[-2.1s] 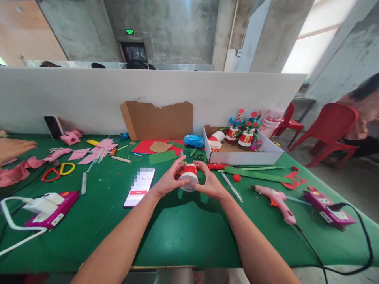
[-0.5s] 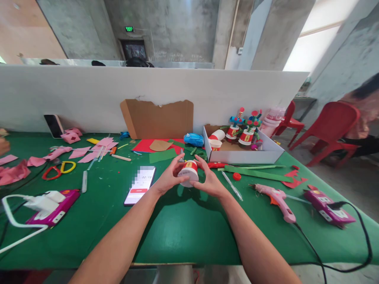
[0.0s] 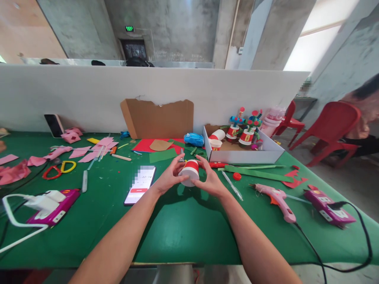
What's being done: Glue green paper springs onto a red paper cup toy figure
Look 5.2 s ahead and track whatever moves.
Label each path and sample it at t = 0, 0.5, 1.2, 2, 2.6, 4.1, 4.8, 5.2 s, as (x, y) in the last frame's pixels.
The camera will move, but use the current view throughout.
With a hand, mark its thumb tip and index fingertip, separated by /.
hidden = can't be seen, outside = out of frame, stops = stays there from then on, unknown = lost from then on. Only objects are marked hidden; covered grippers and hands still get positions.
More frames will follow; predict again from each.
red and white paper cup: (189, 172) (189, 176) (196, 172) (195, 182) (194, 179) (180, 163) (181, 165) (177, 163)
left hand: (190, 176)/(184, 153) (190, 179)/(186, 153) (196, 190)/(193, 157) (184, 170)/(189, 159) (199, 183)/(197, 164) (178, 159)/(173, 151) (184, 164)/(175, 155) (180, 162)/(171, 154)
right hand: (192, 181)/(195, 155) (192, 184)/(192, 159) (194, 175)/(194, 163) (193, 193)/(193, 176) (194, 187)/(191, 177) (194, 178)/(190, 179) (186, 177)/(189, 180) (178, 199)/(176, 193)

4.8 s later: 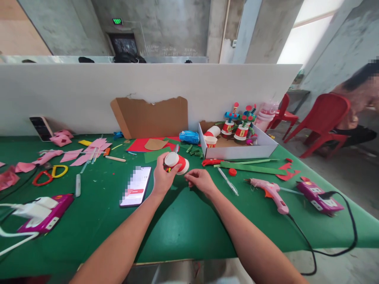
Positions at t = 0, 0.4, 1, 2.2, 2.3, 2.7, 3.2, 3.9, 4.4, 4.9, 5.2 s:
red and white paper cup: (176, 163) (173, 161) (174, 162) (177, 165) (178, 166) (187, 171) (190, 176) stops
green paper spring: hidden hidden hidden hidden hidden hidden hidden hidden hidden (189, 155) (189, 165)
left hand: (180, 163)/(170, 154) (175, 161)/(166, 153) (176, 161)/(168, 153) (181, 164)/(173, 156) (181, 165)/(173, 156) (191, 174)/(184, 158) (193, 177)/(186, 159) (178, 158)/(180, 162) (192, 149)/(188, 149) (188, 157)/(187, 154) (186, 165)/(188, 162)
right hand: (182, 176)/(185, 178) (174, 198)/(172, 192) (174, 191)/(182, 174) outside outside (201, 165)/(197, 158) (198, 164)/(194, 156) (184, 181)/(189, 163) (206, 161)/(202, 158) (200, 162)/(201, 155) (194, 167)/(195, 157)

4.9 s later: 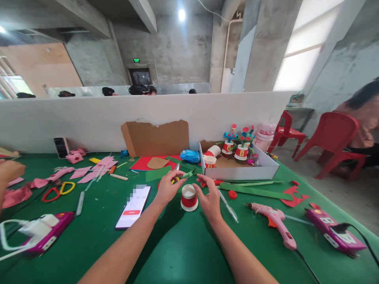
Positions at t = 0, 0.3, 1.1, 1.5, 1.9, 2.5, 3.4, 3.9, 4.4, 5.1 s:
green paper spring: (186, 175) (184, 186) (186, 182) (186, 182) (187, 182) (185, 192) (185, 190) (179, 192) stops
left hand: (184, 177)/(184, 175) (181, 186)/(183, 183) (181, 185)/(179, 181) (180, 185)/(178, 181) (180, 185)/(179, 182) (187, 193)/(187, 186) stops
right hand: (195, 184)/(197, 176) (188, 189)/(190, 178) (191, 186)/(190, 180) (193, 185)/(193, 178) (193, 185)/(194, 180) (188, 189)/(189, 185) (188, 188)/(189, 190) (189, 187)/(187, 184) (187, 190)/(186, 189) (187, 189)/(187, 188)

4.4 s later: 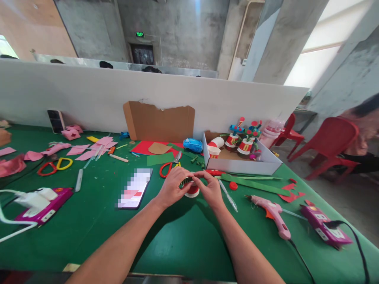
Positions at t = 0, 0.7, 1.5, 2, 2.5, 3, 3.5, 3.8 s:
clear white pen: (229, 196) (229, 196) (229, 196) (223, 190) (214, 186) (223, 189) stops
right hand: (193, 177)/(191, 177) (193, 177)/(192, 176) (222, 168)/(218, 170) (225, 190)/(223, 190) (216, 183)/(213, 183) (216, 173)/(213, 176) (239, 158)/(232, 155) (241, 153)/(239, 153)

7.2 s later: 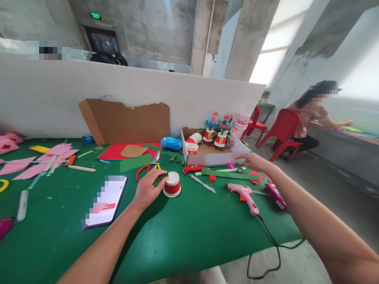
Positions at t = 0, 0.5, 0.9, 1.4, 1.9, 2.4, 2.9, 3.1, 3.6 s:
small round red piece: (212, 178) (212, 178) (212, 178) (212, 178) (212, 178) (212, 178) (209, 176) (195, 177) (191, 176)
right hand: (238, 163)/(235, 163) (238, 172)/(238, 169) (231, 166)/(229, 163) (248, 145)/(246, 146) (248, 135)/(244, 144) (215, 169)/(213, 173) (209, 177)/(208, 174) (195, 180)/(193, 176) (192, 178)/(188, 173)

